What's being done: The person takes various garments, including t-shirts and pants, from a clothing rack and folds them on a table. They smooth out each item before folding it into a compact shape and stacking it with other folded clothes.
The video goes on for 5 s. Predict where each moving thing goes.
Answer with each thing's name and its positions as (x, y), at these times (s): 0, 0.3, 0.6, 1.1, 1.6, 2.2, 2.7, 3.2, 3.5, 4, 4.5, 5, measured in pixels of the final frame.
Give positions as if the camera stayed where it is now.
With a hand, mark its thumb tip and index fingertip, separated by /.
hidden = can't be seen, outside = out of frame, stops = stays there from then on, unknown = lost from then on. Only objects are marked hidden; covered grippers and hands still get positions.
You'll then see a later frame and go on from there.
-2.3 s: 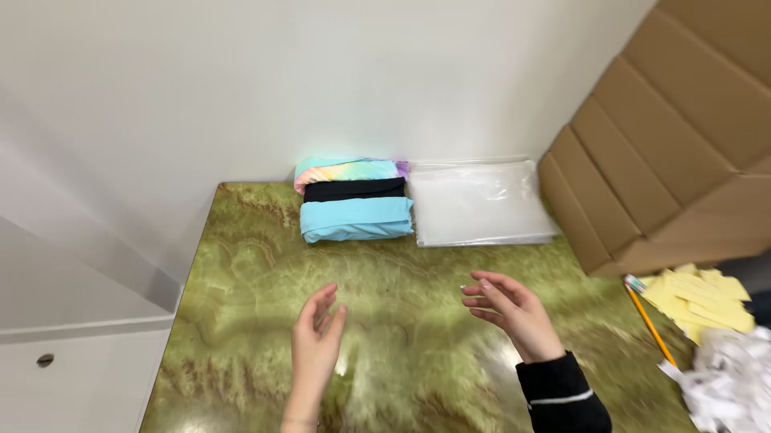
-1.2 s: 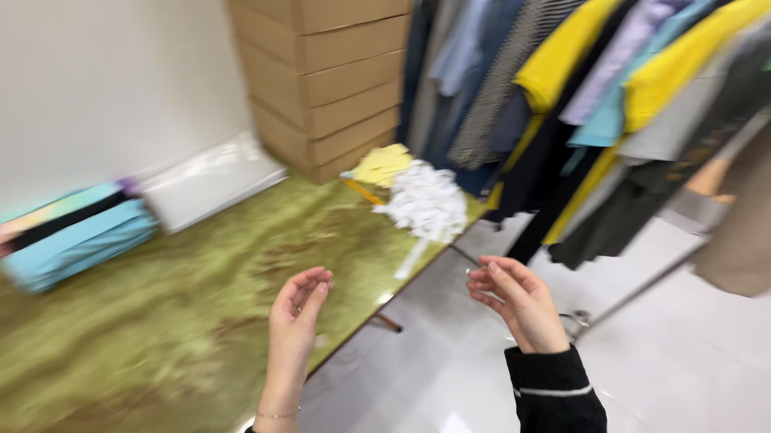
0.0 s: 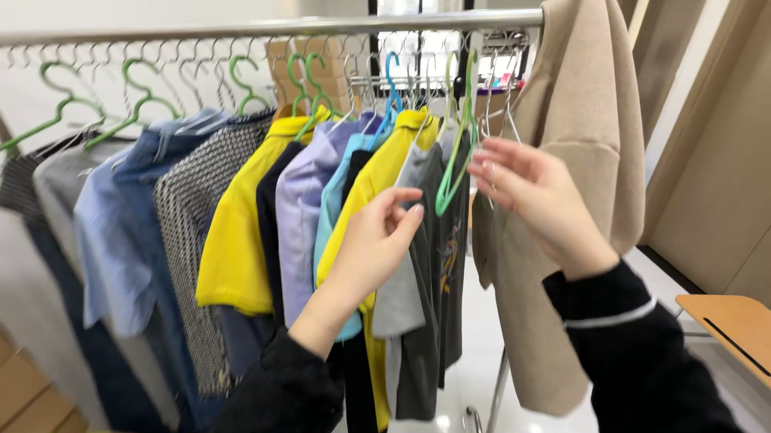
dark gray printed t-shirt: (436, 283) (436, 283) (430, 241) (452, 261) (463, 295) (447, 245) (429, 287) (434, 427) outside outside outside outside
pale green plastic hanger: (448, 114) (448, 114) (446, 90) (437, 115) (488, 155) (454, 129) (433, 151) hidden hidden hidden hidden hidden
left hand: (420, 209)/(420, 196) (431, 166)/(423, 163) (435, 161)/(424, 166) (454, 165)/(434, 198) (484, 233)/(459, 259) (440, 175)/(420, 199) (431, 229)/(418, 251) (431, 347)/(414, 363) (421, 382)/(409, 409) (441, 432)/outside outside outside
right hand: (484, 167)/(485, 141) (438, 111)/(458, 105) (440, 122)/(443, 123) (439, 140)/(435, 139) (449, 156)/(456, 163) (451, 105)/(447, 115) (497, 242)/(500, 233) (483, 381)/(452, 401) (485, 391)/outside outside (476, 423)/(463, 423) outside

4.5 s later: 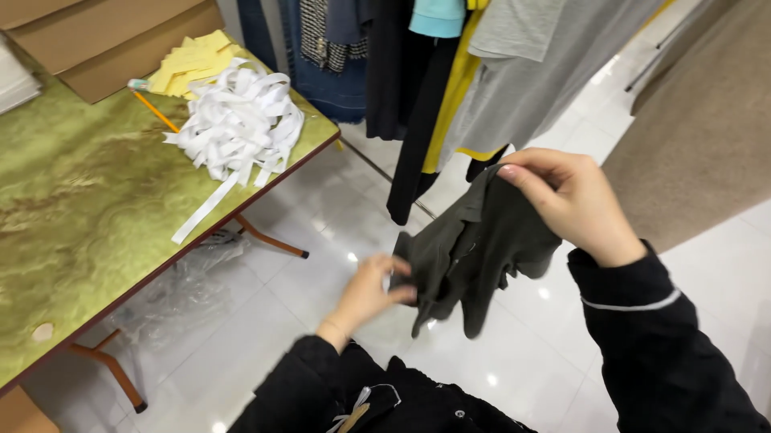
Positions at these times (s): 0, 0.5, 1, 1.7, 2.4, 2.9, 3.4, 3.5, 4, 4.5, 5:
dark gray printed t-shirt: (476, 253) (466, 256) (379, 297) outside outside outside outside outside outside outside outside
left hand: (413, 294)/(406, 272) (424, 322)/(424, 305) (124, 322)/(113, 318) outside outside outside outside outside outside outside outside
right hand: (506, 167)/(493, 161) (518, 171)/(511, 171) (487, 235)/(488, 225) (223, 239)/(202, 225) outside (11, 140)/(13, 137) (57, 159)/(92, 166) (88, 163)/(112, 173) (158, 223)/(172, 217) (159, 180)/(199, 185) (219, 164)/(237, 172)

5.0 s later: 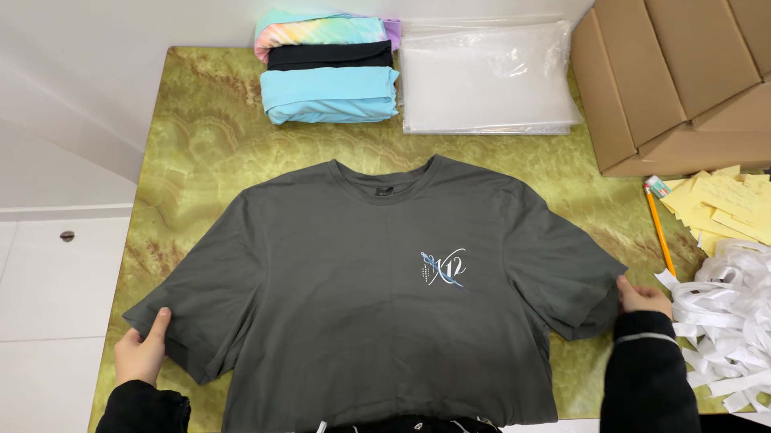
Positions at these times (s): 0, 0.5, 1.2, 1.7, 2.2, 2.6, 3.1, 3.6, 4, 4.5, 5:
dark gray printed t-shirt: (385, 301) (390, 301) (410, 285) (396, 280) (387, 277) (389, 259) (385, 275) (387, 284) (390, 287) (396, 276) (391, 275)
left hand: (168, 308)/(167, 333) (246, 288)/(243, 297) (310, 253)/(294, 216) (287, 210)/(266, 183) (475, 265)/(473, 250) (411, 232)/(454, 248) (417, 281)/(400, 294) (410, 264)/(420, 267) (366, 257)/(362, 251) (281, 201)/(259, 190) (264, 191)/(254, 186)
right hand: (617, 277)/(624, 294) (554, 251)/(589, 228) (324, 310)/(321, 266) (479, 258)/(487, 233) (575, 287)/(601, 298) (439, 334)/(451, 278) (488, 342)/(476, 328) (488, 336)/(487, 335) (514, 302)/(510, 287) (484, 184)/(497, 177) (516, 174)/(527, 174)

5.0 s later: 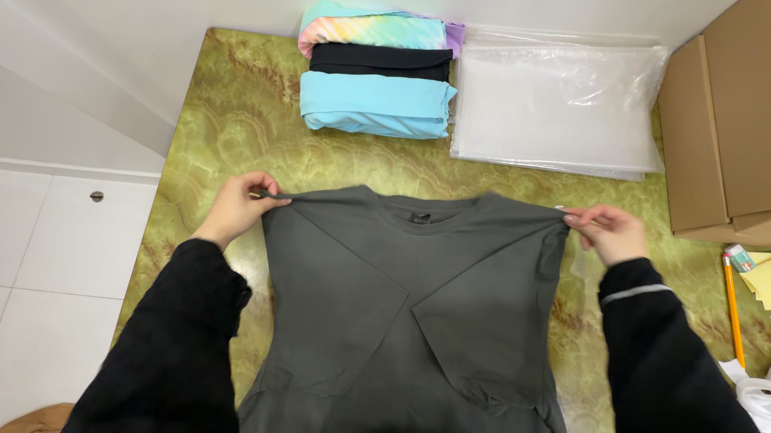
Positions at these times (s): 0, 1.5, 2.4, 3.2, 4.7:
dark gray printed t-shirt: (410, 315) (402, 364) (399, 399) (402, 401) (401, 409)
left hand: (285, 203)/(275, 197) (290, 310)/(286, 283) (275, 353)/(279, 335) (261, 348)/(275, 324) (265, 372)/(254, 356)
right hand: (567, 219)/(580, 222) (522, 321)/(536, 308) (541, 383)/(541, 376) (540, 364)/(537, 351) (530, 359)/(528, 334)

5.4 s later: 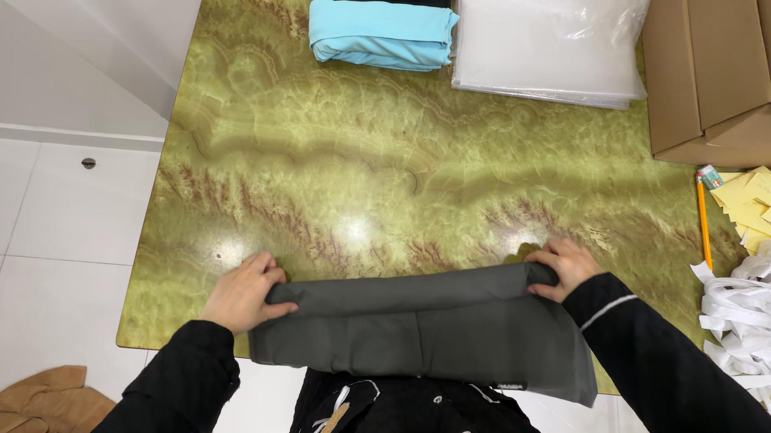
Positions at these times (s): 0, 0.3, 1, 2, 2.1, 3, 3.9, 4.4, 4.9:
dark gray printed t-shirt: (416, 322) (410, 319) (403, 293) (410, 294) (411, 288) (510, 264) (486, 221) (375, 99) outside
left hand: (290, 310)/(278, 288) (280, 321)/(267, 297) (276, 297)/(261, 275) (291, 318)/(279, 309) (297, 316)/(281, 290) (560, 259)/(546, 251) (421, 229)/(442, 187) (314, 87)/(291, 81) outside
right hand: (528, 289)/(530, 259) (534, 294)/(533, 270) (533, 272)/(528, 248) (518, 300)/(523, 288) (514, 289)/(522, 278) (453, 265)/(441, 271) (540, 233)/(561, 235) (444, 103)/(449, 108) outside

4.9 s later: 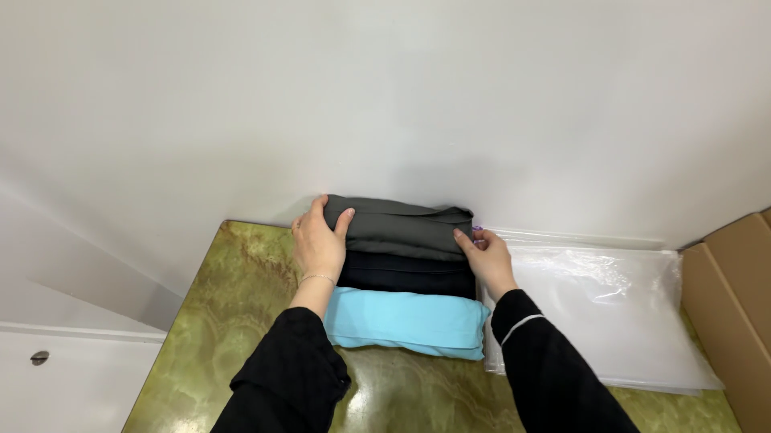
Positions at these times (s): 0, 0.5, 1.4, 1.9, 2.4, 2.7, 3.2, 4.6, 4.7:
left hand: (352, 210)/(328, 200) (368, 329)/(330, 280) unknown
right hand: (457, 232)/(469, 237) (588, 357)/(575, 329) unknown

